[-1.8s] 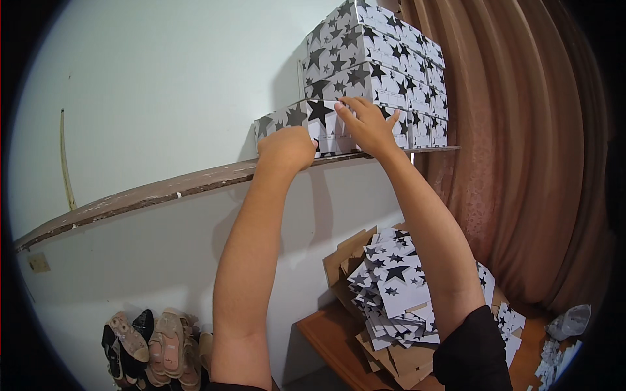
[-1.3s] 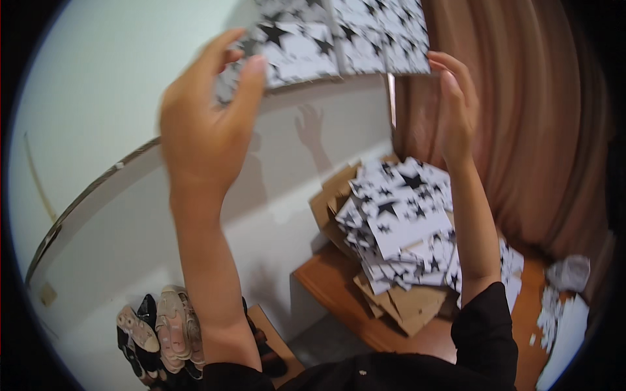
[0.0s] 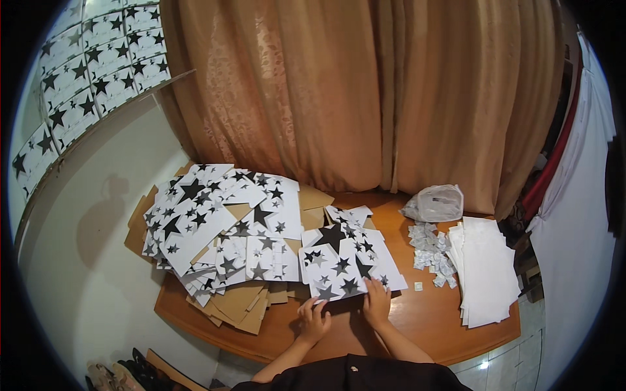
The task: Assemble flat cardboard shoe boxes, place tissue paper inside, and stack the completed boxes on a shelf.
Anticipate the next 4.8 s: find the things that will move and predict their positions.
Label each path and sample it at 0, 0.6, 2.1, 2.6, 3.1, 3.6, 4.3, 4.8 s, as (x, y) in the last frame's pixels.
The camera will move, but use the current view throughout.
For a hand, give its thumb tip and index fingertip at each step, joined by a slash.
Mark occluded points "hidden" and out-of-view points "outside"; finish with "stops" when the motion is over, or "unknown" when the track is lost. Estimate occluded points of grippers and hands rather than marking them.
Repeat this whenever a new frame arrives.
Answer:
star-patterned shoe box: (349, 256) (403, 272) (375, 317) (353, 327) (342, 336) (360, 338) (358, 346) (357, 347)
left hand: (327, 314)/(325, 302) (303, 276)/(291, 260) (286, 292)/(303, 283) (306, 299)/(314, 300) (303, 299)/(312, 299) (310, 296)/(320, 296) (311, 311)/(320, 309) (302, 314)/(314, 318)
right hand: (367, 297)/(366, 281) (475, 287)/(470, 283) (421, 323)/(419, 319) (453, 308)/(432, 297) (398, 330)/(391, 331) (411, 316)/(402, 319) (406, 330)/(407, 322) (400, 325)/(399, 322)

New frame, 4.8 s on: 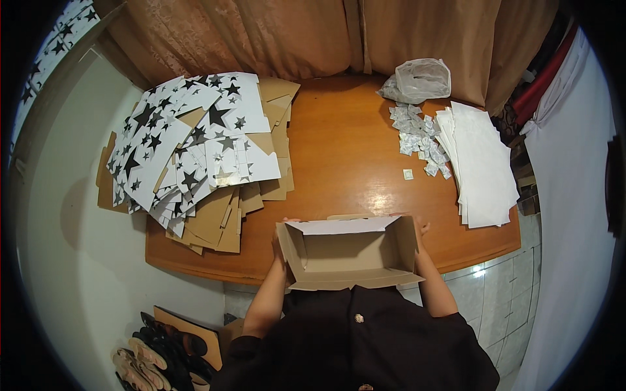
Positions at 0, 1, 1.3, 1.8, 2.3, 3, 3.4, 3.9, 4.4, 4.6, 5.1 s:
star-patterned shoe box: (349, 251) (354, 223) (351, 223) (361, 222) (355, 219) (347, 209) (346, 216) (341, 210) (346, 212) (344, 212) (349, 218)
left hand: (283, 220)/(296, 222) (296, 225)/(304, 216) (281, 224)/(275, 207) (333, 251)/(329, 225) (334, 229)/(333, 202) (343, 224)/(338, 205) (284, 206)/(277, 198) (310, 213)/(298, 198) (291, 198)/(287, 193) (314, 202)/(293, 188) (296, 191)/(295, 187)
right hand: (393, 222)/(392, 219) (409, 221)/(425, 189) (428, 220)/(435, 190) (433, 223)/(426, 212) (421, 224)/(424, 204) (375, 228)/(381, 215) (394, 211)/(392, 202) (375, 202)/(386, 179) (387, 201)/(388, 188) (374, 207)/(387, 186) (413, 184)/(406, 188)

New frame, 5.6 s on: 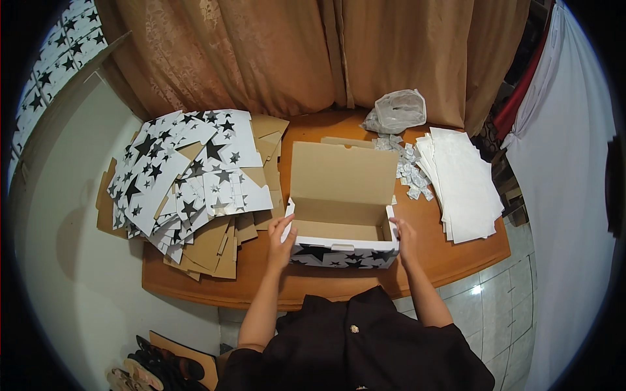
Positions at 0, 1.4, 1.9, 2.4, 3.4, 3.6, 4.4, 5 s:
white tissue paper sheet: (466, 183) (466, 183) (463, 182) (464, 181) (366, 221) (343, 221) (343, 236) (342, 233)
left hand: (290, 231)/(284, 214) (315, 265)/(311, 263) (307, 244)/(307, 242) (331, 221)/(333, 219) (333, 217)/(331, 220) (310, 214)/(305, 216) (342, 252)/(342, 238) (333, 262)/(334, 256)
right hand: (401, 221)/(391, 221) (373, 261)/(376, 256) (449, 228)/(457, 220) (456, 221)/(461, 214) (336, 261)/(336, 242) (343, 253)/(346, 236) (360, 234)/(363, 223) (399, 202)/(399, 198)

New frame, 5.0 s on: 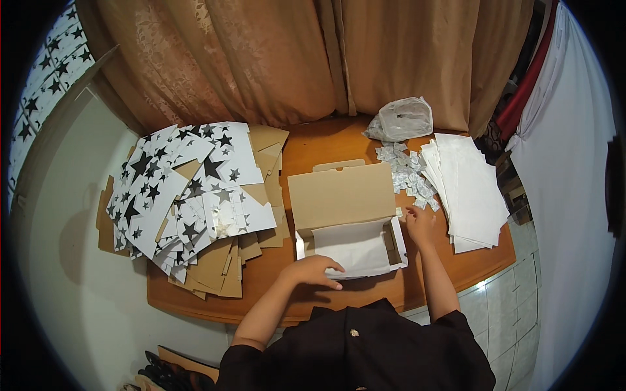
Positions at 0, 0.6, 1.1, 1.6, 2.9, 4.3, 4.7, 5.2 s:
small silica gel packet: (399, 211) (421, 217) hidden hidden (355, 253) hidden hidden hidden
left hand: (341, 279)/(341, 272) (338, 247)/(337, 245) (335, 256)/(334, 255) (341, 248)/(341, 240) (289, 207)/(293, 200) (339, 277)/(337, 273) (325, 274)/(326, 263) (326, 273)/(326, 264)
right hand: (407, 214)/(406, 209) (420, 218)/(416, 215) (394, 264)/(392, 259) (375, 254)/(374, 248) (412, 195)/(406, 190) (371, 265)/(375, 255) (375, 266)/(377, 261) (369, 271)/(367, 264)

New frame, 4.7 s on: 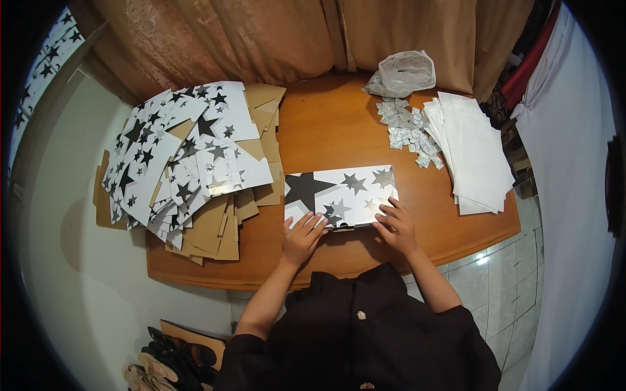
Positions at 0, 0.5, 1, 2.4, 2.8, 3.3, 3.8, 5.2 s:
star-patterned shoe box: (341, 198) (341, 199) (341, 198) (341, 197) (343, 195) (352, 189) (349, 184) (348, 182)
left hand: (325, 232)/(325, 221) (325, 232)/(325, 222) (311, 231)/(317, 220) (315, 233)/(320, 223) (323, 222)/(325, 211) (334, 225)/(334, 219) (328, 221)/(332, 219) (328, 227)/(330, 217)
right hand: (377, 224)/(379, 219) (370, 230)/(368, 222) (371, 228)/(370, 220) (363, 228)/(362, 221) (352, 234)/(352, 231) (364, 232)/(363, 227) (361, 228)/(359, 220) (359, 223)/(360, 214)

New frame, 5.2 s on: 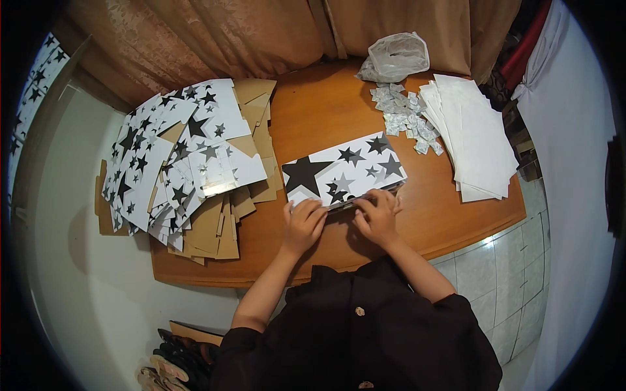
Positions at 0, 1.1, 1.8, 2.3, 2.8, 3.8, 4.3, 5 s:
star-patterned shoe box: (343, 173) (339, 161) (338, 162) (337, 165) (335, 166) (336, 161) (337, 167) (341, 172)
left hand: (325, 220)/(327, 210) (317, 193)/(314, 186) (320, 200)/(315, 193) (324, 206)/(318, 198) (322, 207)/(322, 197) (328, 205)/(331, 188) (331, 207)/(332, 196) (344, 208)/(339, 201)
right hand: (357, 215)/(357, 205) (372, 179)/(376, 177) (372, 182)/(376, 182) (371, 191)/(376, 178) (366, 188)/(364, 181) (356, 194)/(354, 186) (354, 205)/(354, 199) (357, 199)/(362, 197)

